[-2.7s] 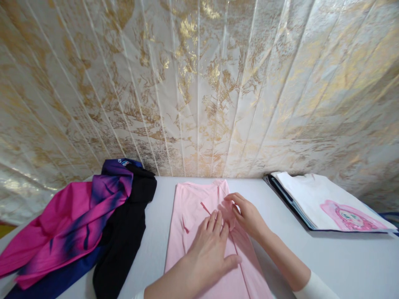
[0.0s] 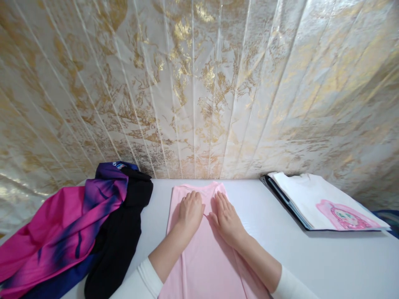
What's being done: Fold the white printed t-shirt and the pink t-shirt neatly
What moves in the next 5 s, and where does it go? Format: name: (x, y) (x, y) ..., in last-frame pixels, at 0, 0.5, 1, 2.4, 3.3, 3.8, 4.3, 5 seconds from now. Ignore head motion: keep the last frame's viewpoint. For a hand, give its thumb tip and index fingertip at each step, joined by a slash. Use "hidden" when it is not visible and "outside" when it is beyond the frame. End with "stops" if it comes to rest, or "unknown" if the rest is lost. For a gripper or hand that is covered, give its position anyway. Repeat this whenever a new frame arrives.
left hand: (200, 204)/(201, 202) (196, 202)/(198, 204) (213, 200)/(223, 196) (198, 207)/(201, 202) (190, 226)/(194, 209) (172, 232)/(188, 212) (170, 232)/(180, 211) (170, 252)/(183, 235)
right hand: (211, 211)/(213, 196) (204, 219)/(211, 199) (204, 218)/(210, 200) (203, 220)/(213, 198) (213, 208)/(215, 195) (212, 211)/(211, 197) (214, 222)/(210, 204) (194, 225)/(189, 228)

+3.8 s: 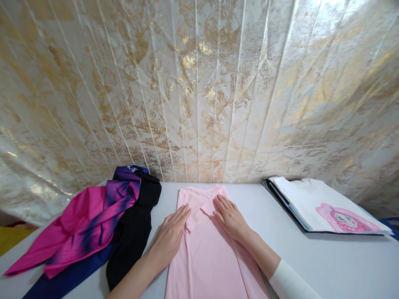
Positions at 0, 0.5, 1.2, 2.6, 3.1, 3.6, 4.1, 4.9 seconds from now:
left hand: (178, 227)/(193, 210) (177, 227)/(185, 209) (177, 244)/(188, 230) (175, 245)/(188, 233) (177, 245)/(191, 229) (201, 230)/(205, 211) (208, 216)/(208, 200) (239, 218)/(232, 203)
right hand: (215, 211)/(214, 199) (217, 221)/(213, 204) (198, 222)/(194, 225) (194, 226)/(190, 230) (210, 214)/(199, 215) (229, 214)/(220, 206) (219, 212)/(214, 200) (224, 188)/(222, 188)

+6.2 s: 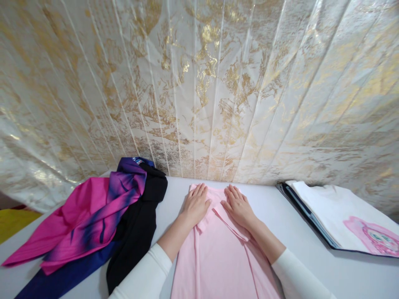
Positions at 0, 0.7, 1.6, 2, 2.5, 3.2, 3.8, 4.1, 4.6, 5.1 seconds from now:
left hand: (210, 200)/(208, 188) (149, 217)/(158, 212) unknown
right hand: (224, 201)/(225, 190) (232, 219)/(229, 204) (249, 217)/(243, 202) (259, 219)/(250, 216) (258, 230)/(253, 227) (253, 234)/(253, 236) (250, 234)/(246, 235) (250, 236)/(247, 240) (263, 241)/(246, 239) (232, 210)/(225, 199)

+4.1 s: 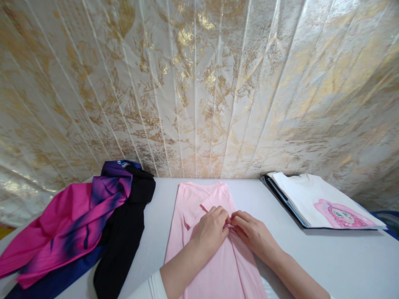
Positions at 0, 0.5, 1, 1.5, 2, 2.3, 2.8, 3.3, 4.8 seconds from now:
left hand: (224, 223)/(228, 226) (235, 251)/(233, 230) (235, 252)/(233, 236) (172, 218)/(183, 216) (176, 233)/(187, 228) (175, 235)/(188, 230) (178, 241)/(189, 236) (175, 239)/(191, 230) (177, 229)/(191, 225)
right hand: (234, 225)/(231, 230) (245, 229)/(230, 229) (218, 204)/(212, 195) (205, 209)/(202, 201) (195, 219)/(190, 222) (197, 218)/(191, 221) (190, 221)/(188, 224) (197, 222)/(188, 224) (223, 199)/(212, 192)

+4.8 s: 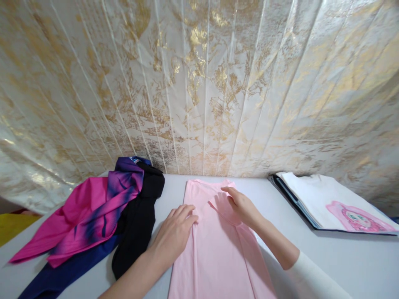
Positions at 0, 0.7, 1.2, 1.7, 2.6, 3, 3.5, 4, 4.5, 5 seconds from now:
left hand: (187, 223)/(200, 220) (213, 208)/(210, 193) (226, 214)/(227, 200) (241, 204)/(235, 190) (242, 205)/(237, 191) (232, 196)/(231, 184) (201, 195)/(197, 184) (203, 190)/(200, 181) (207, 194)/(209, 184) (220, 214)/(220, 198)
right hand: (231, 197)/(220, 190) (218, 201)/(219, 189) (227, 194)/(228, 185) (229, 179)/(230, 177) (228, 181)/(230, 181) (232, 179)/(230, 177) (215, 202)/(219, 190) (217, 197)/(221, 186) (223, 188)/(224, 178) (217, 205)/(217, 191)

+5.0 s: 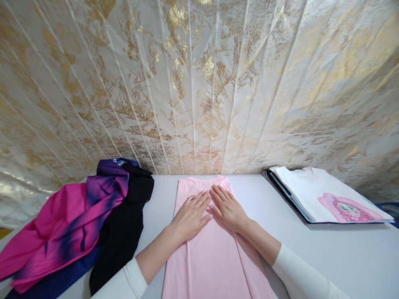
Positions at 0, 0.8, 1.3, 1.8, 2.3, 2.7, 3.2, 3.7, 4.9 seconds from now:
pink t-shirt: (210, 241) (210, 241) (210, 241) (210, 241) (210, 241) (210, 241) (206, 227) stops
left hand: (212, 215)/(212, 198) (202, 226)/(203, 204) outside/(205, 285) outside (206, 230)/(205, 209) (200, 203)/(197, 189) (230, 290)/(241, 286) outside/(249, 262) outside
right hand: (209, 206)/(209, 191) (214, 217)/(212, 200) outside/(222, 260) outside outside (221, 222)/(222, 203) outside outside outside

